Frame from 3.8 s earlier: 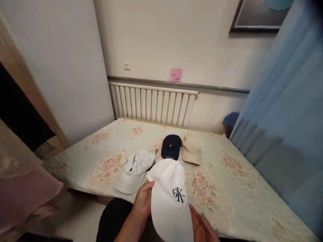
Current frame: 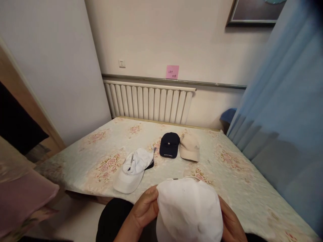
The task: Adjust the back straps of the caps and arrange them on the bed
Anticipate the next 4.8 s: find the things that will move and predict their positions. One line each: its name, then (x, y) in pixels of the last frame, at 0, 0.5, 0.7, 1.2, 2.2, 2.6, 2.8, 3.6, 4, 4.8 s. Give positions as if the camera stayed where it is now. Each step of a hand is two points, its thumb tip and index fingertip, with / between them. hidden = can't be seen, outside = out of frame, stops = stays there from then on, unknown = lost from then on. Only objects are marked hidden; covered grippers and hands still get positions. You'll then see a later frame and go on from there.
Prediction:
white cap with CK logo: (189, 211) (188, 214) (187, 215) (187, 220) (187, 220) (186, 218) (187, 218) (186, 222) (187, 220) (189, 221)
left hand: (161, 191)/(169, 184) (160, 197)/(169, 194) (161, 196)/(165, 195) (164, 197)/(167, 199) (170, 195)/(169, 198) (177, 187)/(176, 190) (187, 190)/(183, 191) (188, 194)/(182, 195) (180, 202)/(176, 202) (170, 214)/(171, 212)
right hand: (219, 210)/(214, 191) (210, 201)/(203, 195) (210, 203)/(207, 204) (212, 208)/(209, 209) (205, 207)/(206, 211) (201, 197)/(199, 200) (193, 188)/(194, 194) (184, 192)/(190, 197) (193, 187)/(199, 193) (194, 188)/(201, 194)

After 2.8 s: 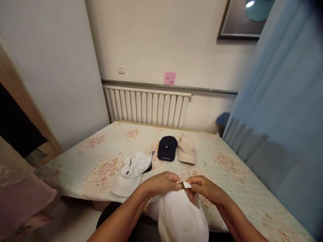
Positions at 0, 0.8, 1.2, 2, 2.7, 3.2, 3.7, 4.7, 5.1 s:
white cap with CK logo: (182, 215) (181, 220) (182, 217) (185, 219) (180, 223) (180, 226) (180, 227) stops
left hand: (182, 189)/(178, 190) (183, 193)/(178, 194) (176, 200)/(172, 201) (166, 214)/(168, 211) (179, 199)/(172, 203) (179, 205)/(177, 209) (177, 205)/(177, 211) (172, 206)/(175, 211) (184, 208)/(180, 211)
right hand: (187, 187)/(189, 193) (180, 191)/(186, 196) (188, 187)/(194, 192) (189, 188)/(196, 194) (185, 197)/(189, 203) (187, 198)/(192, 205) (189, 202)/(192, 208) (193, 209)/(194, 208) (185, 209)/(189, 206)

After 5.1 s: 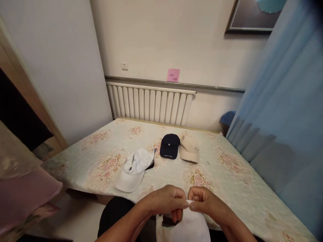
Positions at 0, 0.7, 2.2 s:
white cap with CK logo: (186, 226) (179, 219) (179, 192)
left hand: (188, 206)/(184, 209) (175, 195)/(170, 201) (158, 168)/(158, 172)
right hand: (189, 207)/(193, 204) (193, 213)/(195, 210) (193, 190)/(191, 188)

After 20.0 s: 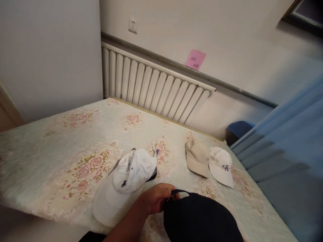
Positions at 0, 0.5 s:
dark navy cap with small white logo: (201, 220) (220, 230)
left hand: (173, 191)/(178, 198) (187, 197)/(192, 198)

